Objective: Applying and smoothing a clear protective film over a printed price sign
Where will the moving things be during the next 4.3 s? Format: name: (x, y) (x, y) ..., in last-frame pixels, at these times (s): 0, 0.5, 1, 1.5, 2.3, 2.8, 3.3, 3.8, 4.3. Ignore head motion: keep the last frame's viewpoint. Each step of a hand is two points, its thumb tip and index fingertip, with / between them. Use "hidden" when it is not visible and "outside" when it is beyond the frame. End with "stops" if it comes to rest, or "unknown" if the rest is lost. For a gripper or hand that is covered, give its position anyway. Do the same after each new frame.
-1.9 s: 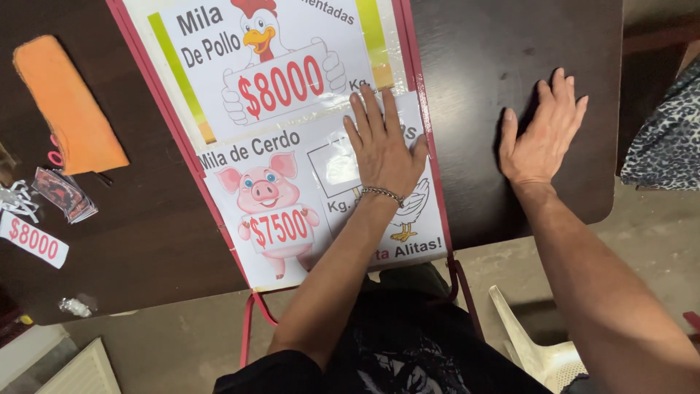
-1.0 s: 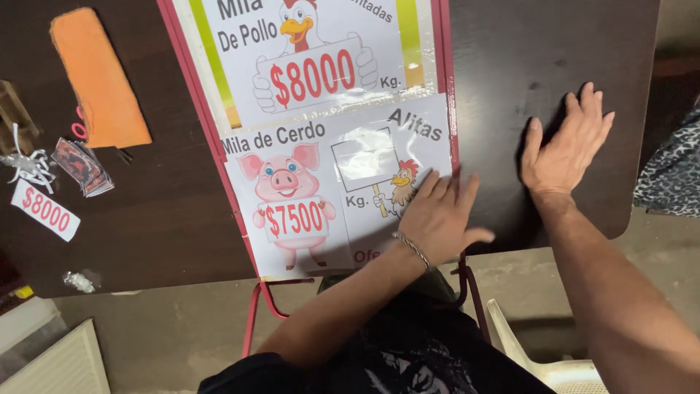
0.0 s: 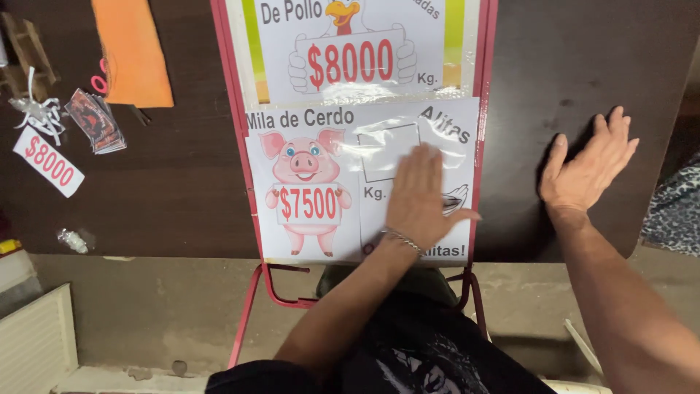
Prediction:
left hand: (476, 217)/(434, 152) (501, 229)/(467, 157) (405, 218)/(386, 167) (321, 206)/(315, 199) (253, 213)/(250, 208) (217, 185)/(195, 175) (241, 177)/(217, 166) (240, 177)/(218, 166) (231, 179)/(212, 169)
right hand: (564, 136)/(599, 116) (562, 138)/(598, 117) (576, 132)/(606, 117) (320, 193)/(317, 162) (283, 203)/(301, 166) (286, 204)/(307, 163) (277, 199)/(297, 165) (273, 196)/(298, 164) (278, 162)/(267, 136)

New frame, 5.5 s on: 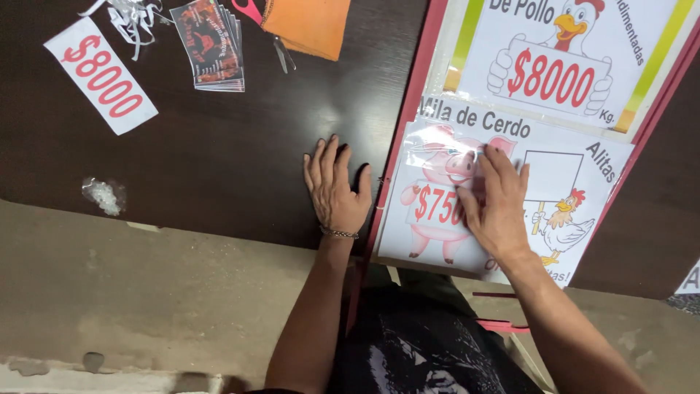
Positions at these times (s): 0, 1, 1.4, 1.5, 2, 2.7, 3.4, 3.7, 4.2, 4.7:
left hand: (367, 165)/(349, 149) (367, 165)/(351, 149) (367, 167)/(349, 151) (369, 174)/(352, 158) (397, 214)/(390, 211) (409, 200)/(396, 187) (418, 196)/(397, 167) (418, 196)/(397, 166) (430, 197)/(402, 167) (421, 176)/(392, 154)
right hand: (461, 188)/(478, 157) (429, 141)/(426, 116) (436, 189)/(425, 190) (437, 209)/(423, 211) (458, 250)/(445, 253) (486, 248)/(473, 249) (498, 247)/(482, 248) (501, 246)/(484, 246) (503, 242)/(486, 243) (510, 242)/(493, 242)

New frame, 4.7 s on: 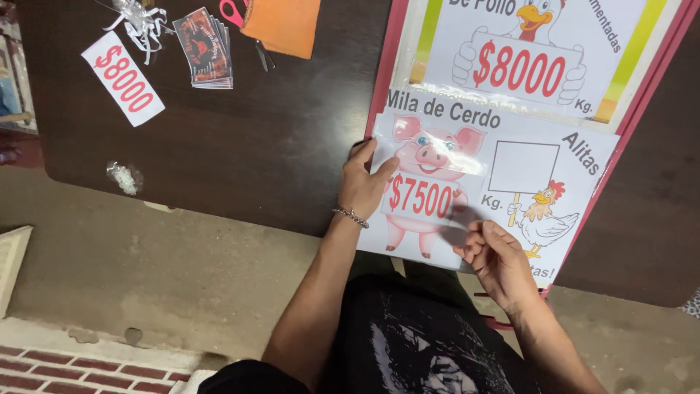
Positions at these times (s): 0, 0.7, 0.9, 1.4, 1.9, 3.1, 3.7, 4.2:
left hand: (398, 161)/(375, 142) (377, 140)/(370, 129) (378, 141)/(370, 129) (377, 150)/(361, 125) (384, 156)/(353, 125) (386, 155)/(363, 127) stops
right hand: (486, 228)/(470, 228) (417, 162)/(418, 132) (405, 144)/(398, 111) (394, 128)/(374, 120) (381, 135)/(379, 137) (396, 143)/(394, 144) (384, 142)/(389, 148) (393, 147)/(391, 148)

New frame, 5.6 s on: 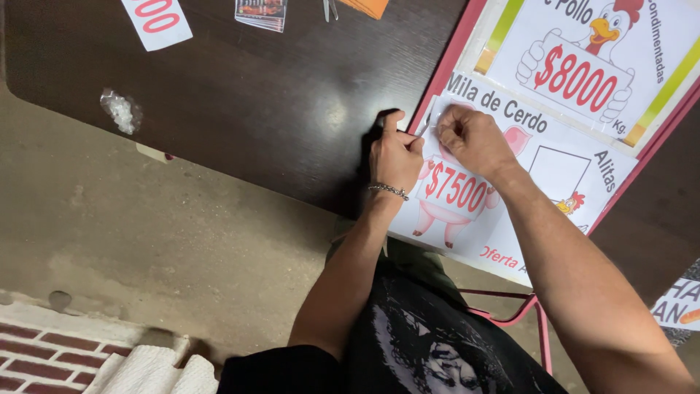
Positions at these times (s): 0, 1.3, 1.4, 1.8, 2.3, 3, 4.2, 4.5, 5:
right hand: (446, 134)/(442, 134) (444, 126)/(442, 127) (432, 127)/(438, 127) (435, 128)/(438, 131) (439, 125)/(440, 129) (446, 125)/(444, 131) (451, 120)/(450, 130) (454, 122)/(452, 132) (459, 121)/(455, 134)

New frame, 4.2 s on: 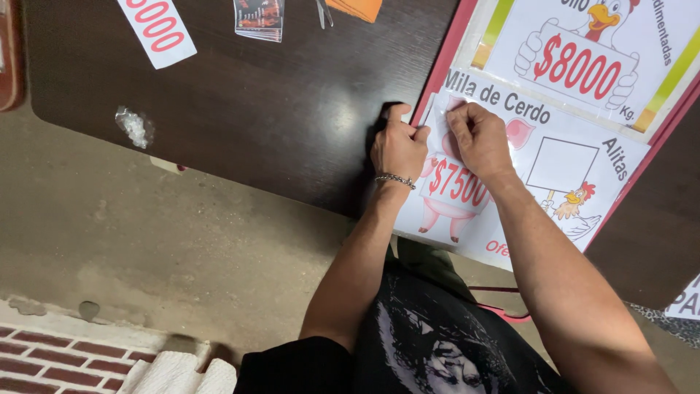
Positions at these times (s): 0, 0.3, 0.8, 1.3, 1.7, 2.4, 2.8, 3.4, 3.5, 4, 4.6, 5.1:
left hand: (424, 129)/(410, 110) (424, 130)/(409, 110) (423, 129)/(408, 110) (416, 128)/(403, 118) (444, 108)/(428, 127) (418, 117)/(415, 128) (420, 115)/(416, 129) (418, 116)/(414, 130) (418, 116)/(414, 129) (418, 116)/(413, 128) (416, 115)/(412, 129) (413, 119)/(414, 129)
right hand: (452, 115)/(452, 125) (455, 117)/(454, 127) (459, 116)/(457, 129) (456, 114)/(452, 128) (442, 120)/(441, 130) (440, 139)/(430, 91) (418, 138)/(435, 88) (415, 142)/(433, 90) (415, 143)/(434, 90) (415, 143)/(434, 92) (423, 144)/(440, 89) (422, 144)/(440, 88)

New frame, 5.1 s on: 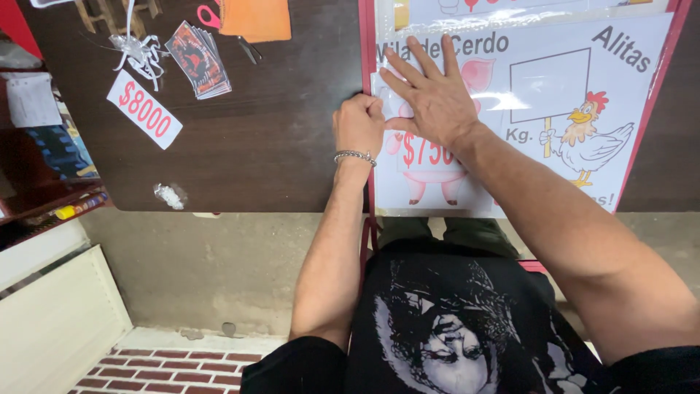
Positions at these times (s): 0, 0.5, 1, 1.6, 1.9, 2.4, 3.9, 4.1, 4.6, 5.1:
left hand: (374, 106)/(379, 115) (375, 104)/(381, 112) (376, 104)/(385, 119) (380, 100)/(384, 104) (380, 101)/(382, 102) (381, 104)/(382, 103) (384, 104)/(385, 105) (385, 104)/(386, 104) (382, 100)/(383, 99) (381, 101)/(381, 99)
right hand: (380, 131)/(381, 69) (380, 130)/(381, 69) (381, 130)/(382, 70) (397, 138)/(411, 94) (392, 138)/(413, 99) (388, 128)/(425, 84) (405, 122)/(412, 91) (407, 123)/(409, 92) (400, 125)/(402, 93) (405, 129)/(413, 95)

